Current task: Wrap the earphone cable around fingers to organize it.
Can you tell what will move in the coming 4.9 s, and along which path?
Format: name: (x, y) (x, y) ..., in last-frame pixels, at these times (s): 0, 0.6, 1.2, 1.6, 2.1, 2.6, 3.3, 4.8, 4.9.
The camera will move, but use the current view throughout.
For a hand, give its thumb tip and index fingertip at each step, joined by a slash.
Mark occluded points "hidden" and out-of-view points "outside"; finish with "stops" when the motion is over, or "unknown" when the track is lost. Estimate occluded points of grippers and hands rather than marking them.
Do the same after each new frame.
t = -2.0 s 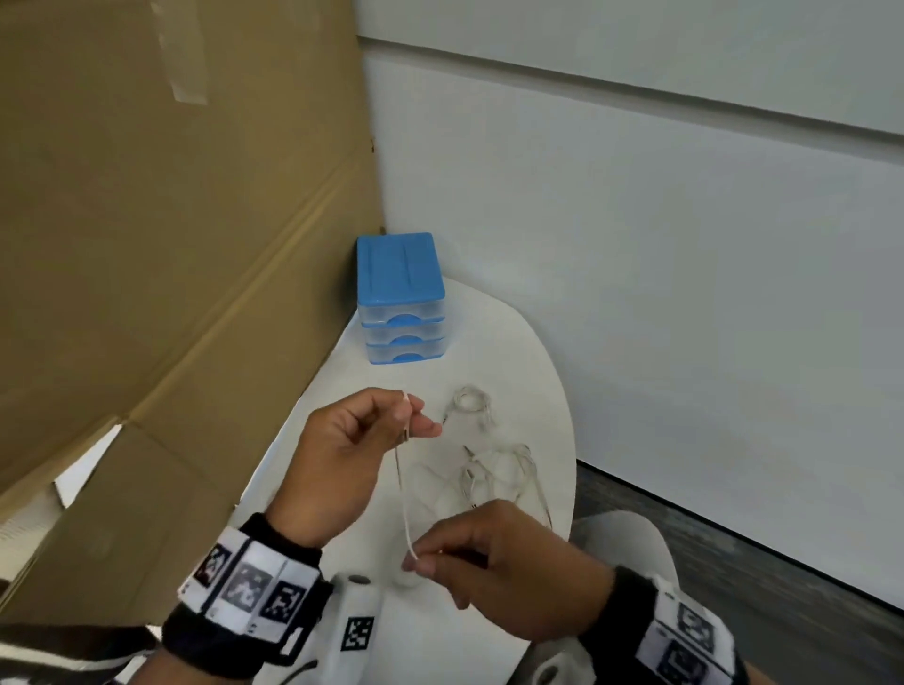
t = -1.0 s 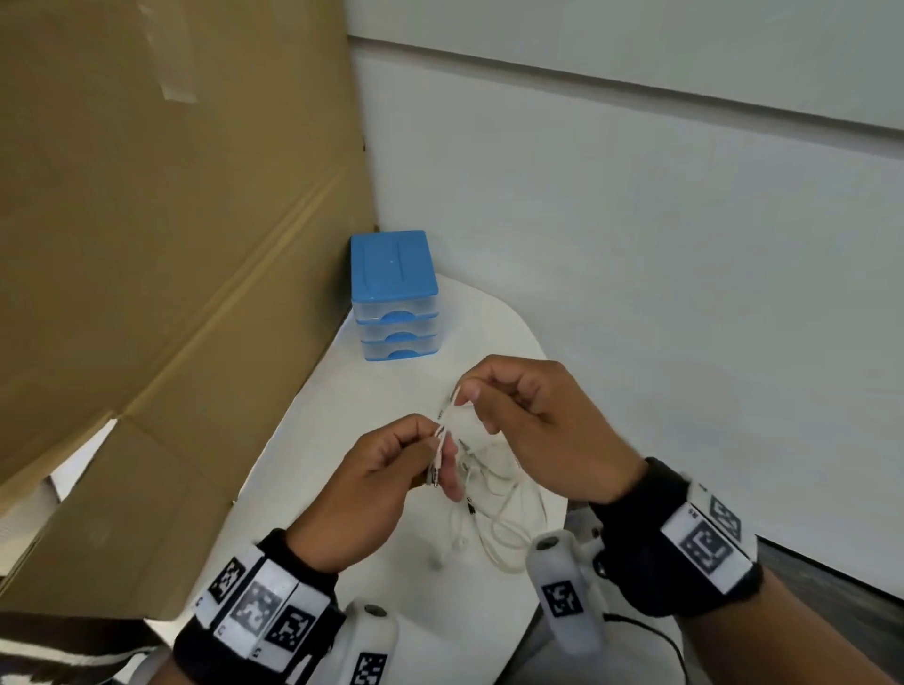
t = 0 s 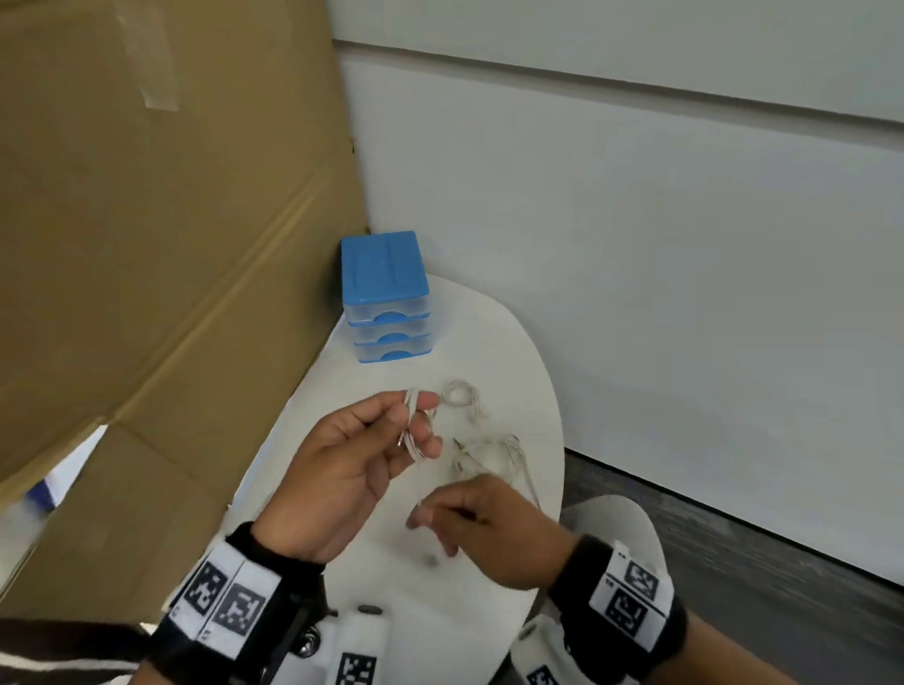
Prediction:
white earphones with thin cable: (411, 427) (438, 455) (428, 452) (402, 436) (432, 453) (414, 449) (421, 439) (442, 420) (446, 422)
left hand: (404, 410)/(436, 404) (437, 430)/(467, 444) (411, 434)/(451, 455) (383, 418)/(423, 416) (435, 421)/(438, 457) (408, 406)/(406, 441) (410, 392)/(424, 419) (424, 394)/(444, 421) (423, 398)/(451, 415)
right hand: (423, 507)/(408, 532) (454, 407)/(440, 426) (466, 395)/(458, 412) (421, 540)/(413, 559) (459, 435)/(457, 445) (455, 448)/(444, 465) (440, 442)/(422, 457) (444, 426)/(428, 418) (448, 427)/(434, 417)

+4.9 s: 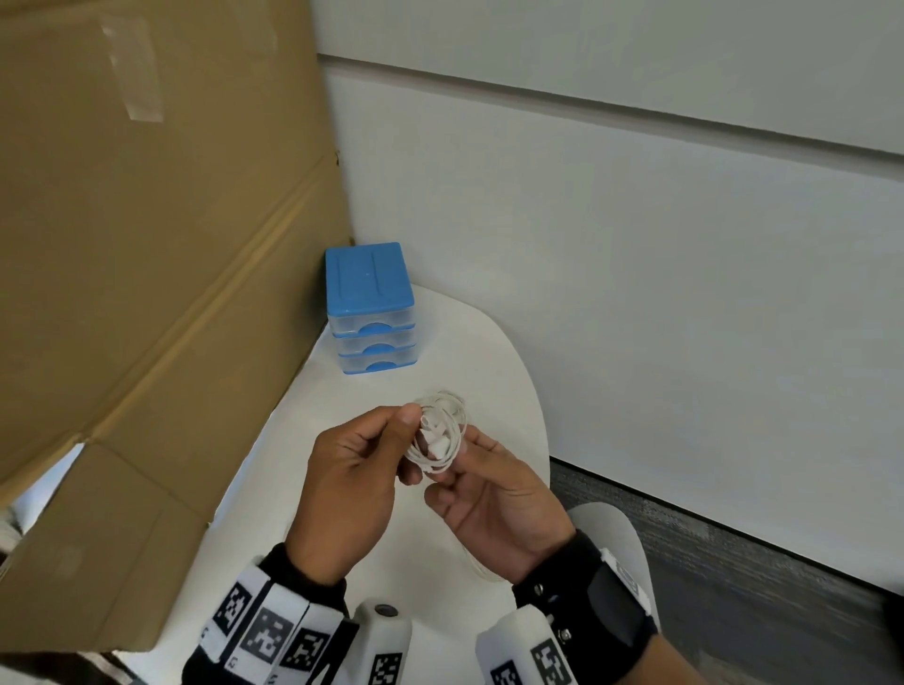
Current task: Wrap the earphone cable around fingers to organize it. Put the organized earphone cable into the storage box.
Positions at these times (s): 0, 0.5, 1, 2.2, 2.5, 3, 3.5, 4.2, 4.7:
white earphones with thin cable: (436, 435) (437, 442) (432, 448) (436, 414) (484, 385) stops
white earphones with flat cable and black slider: (474, 535) (474, 535) (474, 535) (474, 535) (474, 535) (487, 464) (474, 512) hidden (477, 382)
left hand: (412, 411)/(440, 427) (424, 416)/(434, 430) (419, 428)/(436, 432) (416, 407)/(427, 420) (453, 434)/(441, 436) (442, 474)/(443, 474) (439, 436)/(441, 432) (395, 411)/(385, 374) (369, 454)/(371, 443)
right hand: (438, 440)/(422, 430) (479, 401)/(435, 435) (434, 450)/(424, 426) (443, 418)/(453, 415) (492, 388)/(500, 390) (502, 425)/(508, 424) (445, 445)/(440, 418) (553, 392)/(540, 384) (676, 276)/(668, 332)

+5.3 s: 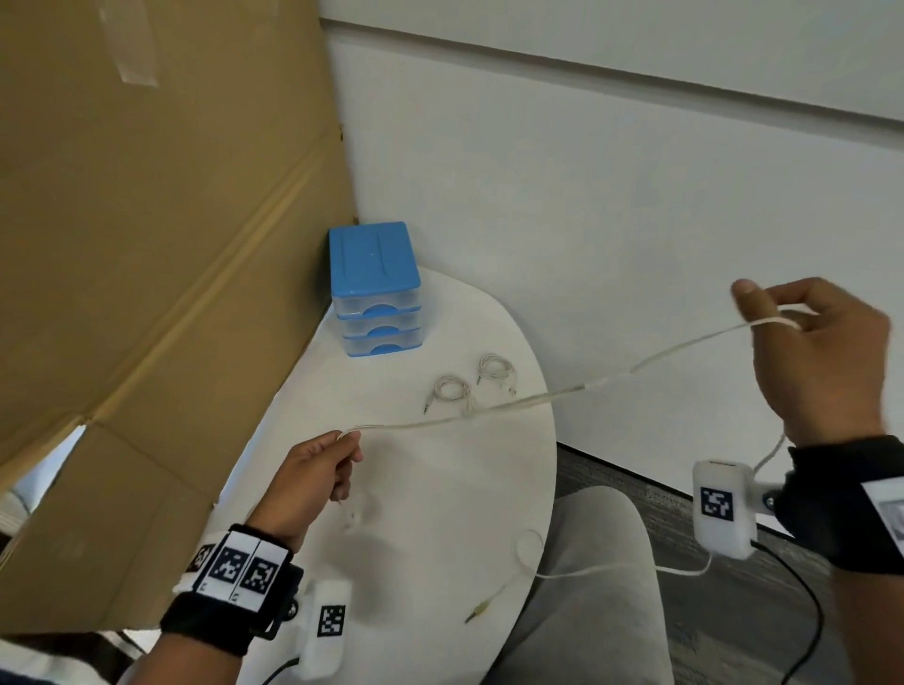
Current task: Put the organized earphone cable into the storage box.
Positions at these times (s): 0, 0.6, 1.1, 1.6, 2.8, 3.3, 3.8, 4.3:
white earphones with flat cable and black slider: (565, 393) (487, 465) (485, 471) (458, 472) hidden hidden hidden hidden
left hand: (353, 434)/(355, 463) (456, 528)/(448, 526) (484, 601)/(476, 580) (452, 493)/(442, 523) (406, 405)/(413, 445) (437, 441)/(463, 445) (433, 385)/(443, 369) (452, 425)/(473, 424)
right hand: (744, 274)/(749, 311) (555, 493)/(562, 494) (543, 513)/(555, 521) (506, 514)/(486, 470) (484, 475)/(486, 449) (450, 438)/(446, 447) (437, 495)/(428, 527) (482, 428)/(480, 426)

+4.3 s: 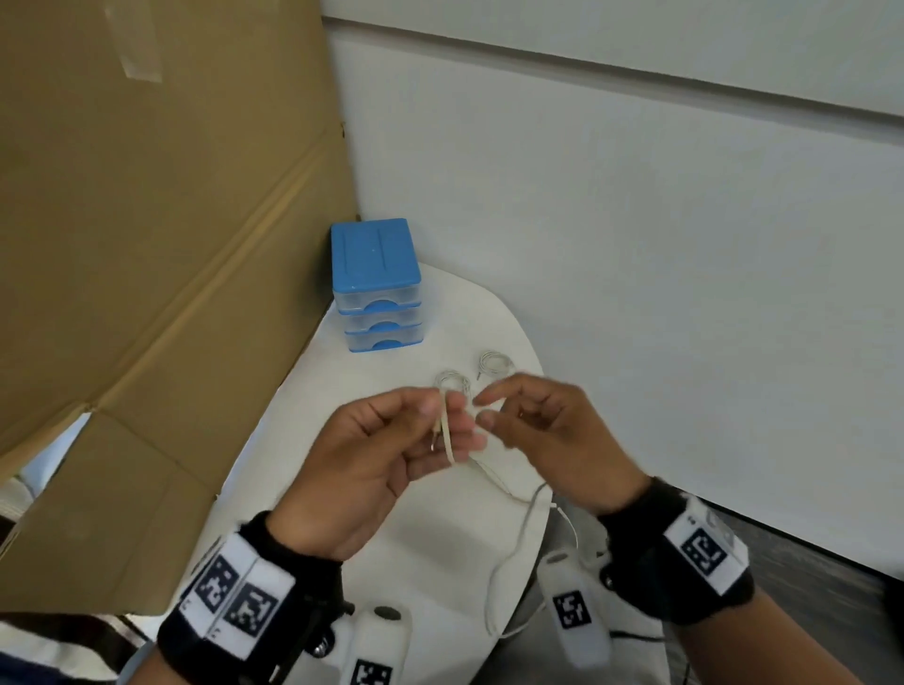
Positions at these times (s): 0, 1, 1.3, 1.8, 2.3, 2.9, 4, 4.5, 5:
white earphones with flat cable and black slider: (448, 435) (386, 415) (428, 446) (419, 434) (395, 405) (429, 402) (434, 420) (433, 421) (450, 450)
left hand: (446, 411)/(468, 412) (297, 376)/(406, 394) (352, 387)/(452, 440) (350, 389)/(436, 435) (304, 364)/(419, 386) (341, 338)/(462, 395) (393, 400)/(451, 426) (441, 437)/(456, 404) (439, 448)/(470, 430)
right hand: (479, 418)/(477, 417) (423, 508)/(414, 526) (467, 355)/(460, 369) (469, 373)/(459, 395) (421, 501)/(411, 524) (467, 380)/(463, 399) (458, 421)/(445, 450) (452, 442)/(442, 472) (477, 402)/(458, 408)

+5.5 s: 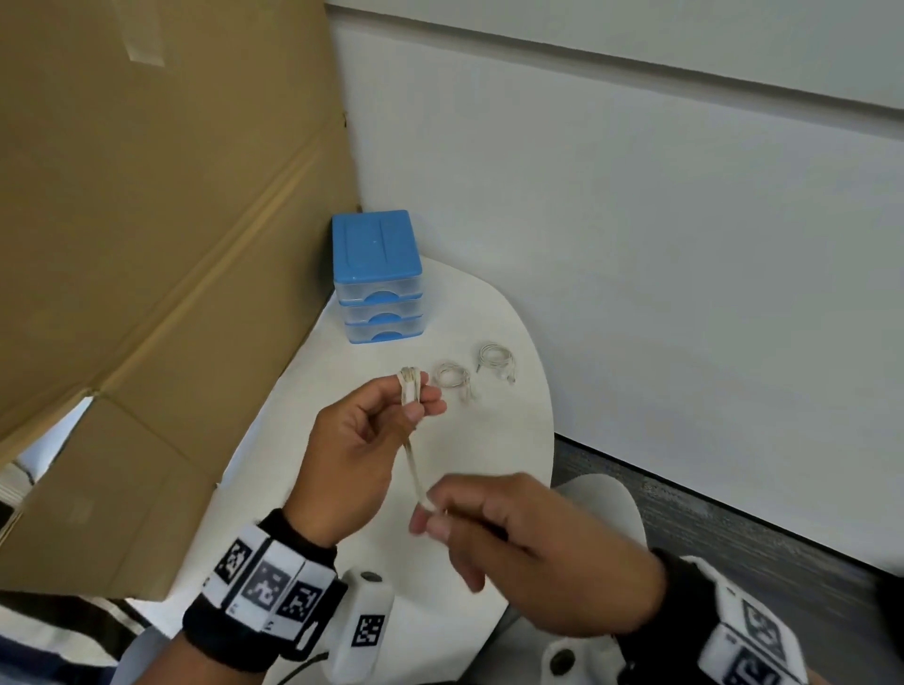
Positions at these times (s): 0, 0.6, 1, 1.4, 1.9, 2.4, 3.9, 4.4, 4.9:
white earphones with flat cable and black slider: (411, 395) (412, 388) (424, 405) (437, 447) (400, 447) (379, 441) (415, 424) (415, 434) (426, 443)
left hand: (416, 408)/(430, 384) (382, 372)/(428, 362) (393, 380)/(444, 392) (429, 380)/(433, 464) (403, 378)/(411, 416) (382, 383)/(377, 408) (387, 363)/(415, 425) (402, 369)/(440, 409) (401, 378)/(440, 440)
right hand: (434, 516)/(426, 539) (447, 420)/(428, 436) (424, 478)/(432, 491) (457, 402)/(449, 396) (425, 423)/(422, 407) (406, 435)/(396, 421) (412, 450)/(417, 443) (420, 441)/(407, 400) (411, 454)/(412, 424)

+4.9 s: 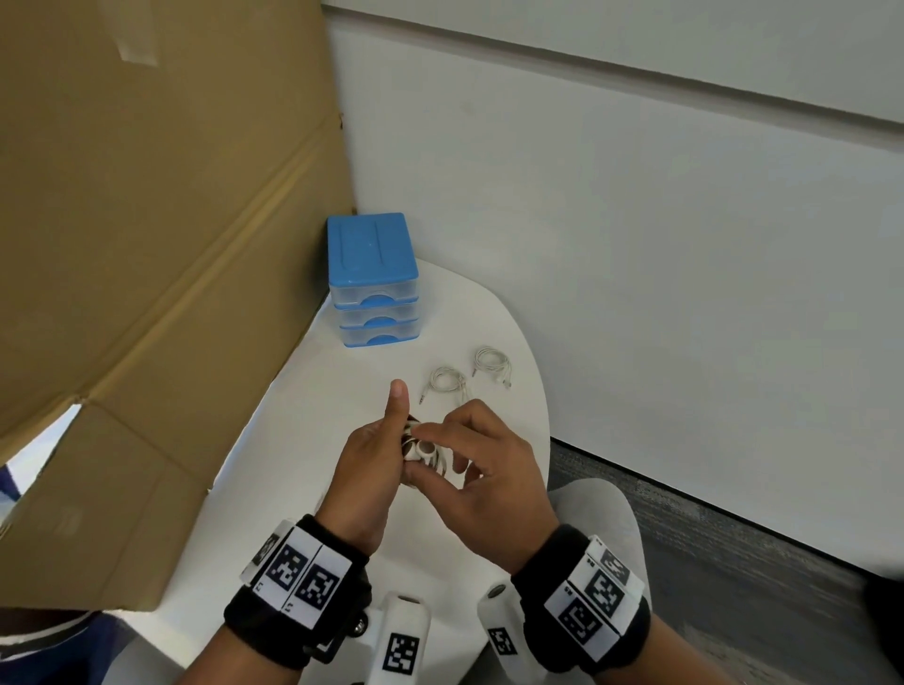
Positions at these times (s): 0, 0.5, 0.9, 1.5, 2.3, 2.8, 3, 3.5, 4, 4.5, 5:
white earphones with thin cable: (492, 363) (492, 363) (492, 363) (492, 363) (492, 363) (492, 363) (492, 363) (492, 363) (492, 363) (489, 349) (391, 300)
white earphones with flat cable and black slider: (424, 451) (411, 468) (426, 459) (435, 417) (432, 319) (407, 280) (374, 303) (361, 317) (363, 287) hidden hidden
clear plastic drawer with blue handle: (374, 294) (374, 294) (374, 294) (374, 294) (374, 294) (372, 309) (366, 323) (365, 328) (374, 301) (370, 305) (357, 309)
clear plastic drawer with blue handle: (377, 315) (377, 315) (377, 315) (377, 315) (377, 315) (377, 315) (377, 315) (377, 315) (377, 315) (377, 315) (360, 328)
left hand: (399, 385)/(438, 447) (413, 396)/(400, 465) (433, 404)/(447, 447) (431, 418)/(435, 401) (387, 302)/(386, 307) (381, 305)/(389, 317) (382, 329)/(389, 336) (383, 341)/(388, 341) (382, 305)/(392, 317) (378, 306)/(384, 326) (374, 319)/(381, 334)
right hand: (409, 462)/(410, 432) (419, 450)/(424, 451) (441, 448)/(448, 448) (453, 412)/(449, 393) (447, 316)/(444, 312) (421, 276)/(418, 272) (383, 289)/(379, 295) (380, 290)/(386, 279) (492, 351)/(492, 342) (502, 341)/(502, 345) (401, 292)/(401, 299)

